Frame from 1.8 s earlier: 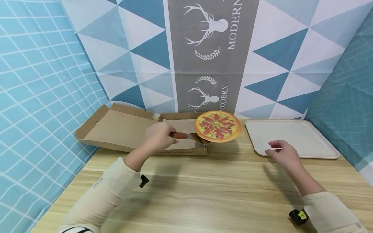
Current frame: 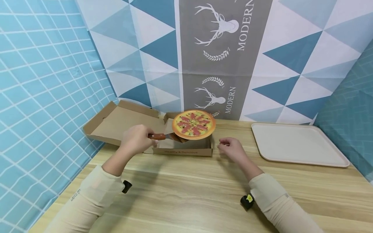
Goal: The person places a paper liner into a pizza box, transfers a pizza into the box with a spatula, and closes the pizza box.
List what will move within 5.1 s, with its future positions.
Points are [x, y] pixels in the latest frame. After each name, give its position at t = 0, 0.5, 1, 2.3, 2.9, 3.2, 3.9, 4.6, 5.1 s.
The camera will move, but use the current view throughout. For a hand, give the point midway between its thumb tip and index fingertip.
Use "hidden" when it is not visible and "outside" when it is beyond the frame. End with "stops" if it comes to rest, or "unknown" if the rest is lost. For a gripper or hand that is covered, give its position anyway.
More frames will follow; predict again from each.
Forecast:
round toy pizza: [194, 125] [191, 125] [188, 126] [189, 131] stops
left hand: [152, 142] [151, 141] [150, 143] [154, 145] [153, 139] [155, 132] [153, 127] [151, 125] [147, 125]
right hand: [217, 143] [211, 138] stops

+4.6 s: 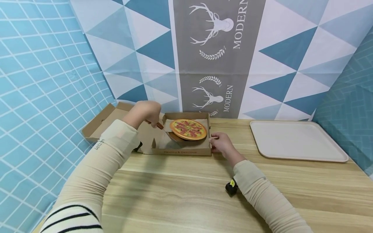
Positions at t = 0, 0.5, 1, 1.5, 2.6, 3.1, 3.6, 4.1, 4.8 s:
metal spatula with wooden handle: [170, 134] [166, 135] [163, 138] [157, 141] [161, 135] [167, 136] [173, 136] [185, 135] [207, 139]
left hand: [148, 126] [144, 126] [137, 126] [132, 126] [131, 127] [138, 134] [145, 137] [157, 137] [176, 138]
right hand: [207, 138] [207, 138] [207, 138] [208, 138] [208, 138] [212, 141] [220, 147] [228, 160] [237, 172]

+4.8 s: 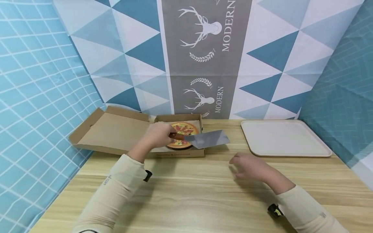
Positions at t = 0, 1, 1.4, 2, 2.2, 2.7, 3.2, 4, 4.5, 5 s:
metal spatula with wooden handle: [199, 140] [235, 143] [245, 143] [257, 141] [263, 142] [267, 139] stops
left hand: [169, 141] [207, 141] [218, 141] [234, 140] [241, 143] [244, 141] [248, 142] [234, 130] [208, 128] [177, 125]
right hand: [230, 171] [239, 177] [239, 177] [237, 175] [236, 175] [237, 175] [234, 175] [227, 163] [222, 153] [216, 150]

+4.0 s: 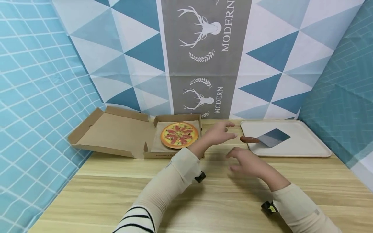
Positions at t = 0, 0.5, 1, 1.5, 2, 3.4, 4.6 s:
round toy pizza: [180, 135] [180, 135] [180, 135] [180, 135] [180, 135] [180, 135] [175, 142]
left hand: [234, 130] [207, 129] [176, 125] [141, 118] [114, 123] [99, 145] [105, 134]
right hand: [226, 163] [221, 154] [215, 151] [210, 146] [204, 142] [200, 139] [200, 145]

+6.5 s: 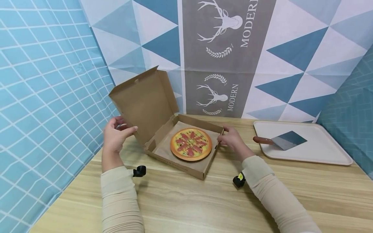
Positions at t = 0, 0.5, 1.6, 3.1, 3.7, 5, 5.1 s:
round toy pizza: [191, 144] [195, 147] stops
cardboard pizza box: [165, 129] [171, 131] [185, 129] [195, 127] stops
left hand: [128, 124] [136, 121] [151, 112] [164, 107] [164, 107] [165, 100] [166, 100]
right hand: [218, 133] [223, 139] [228, 147] [229, 154] [226, 157] [225, 103] [226, 104]

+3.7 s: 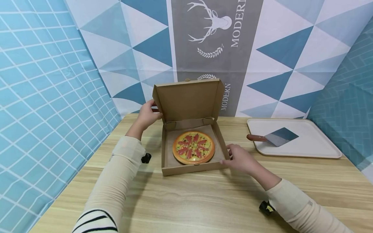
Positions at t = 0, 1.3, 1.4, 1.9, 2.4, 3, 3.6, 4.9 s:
cardboard pizza box: [191, 127] [191, 126] [191, 126] [193, 125] [195, 121] [196, 124] [196, 126] [196, 133]
left hand: [157, 108] [158, 102] [159, 101] [160, 97] [163, 96] [165, 105] [163, 110] [162, 120]
right hand: [220, 156] [217, 102] [218, 103] [219, 102] [220, 96] [223, 103] [225, 107] [227, 125]

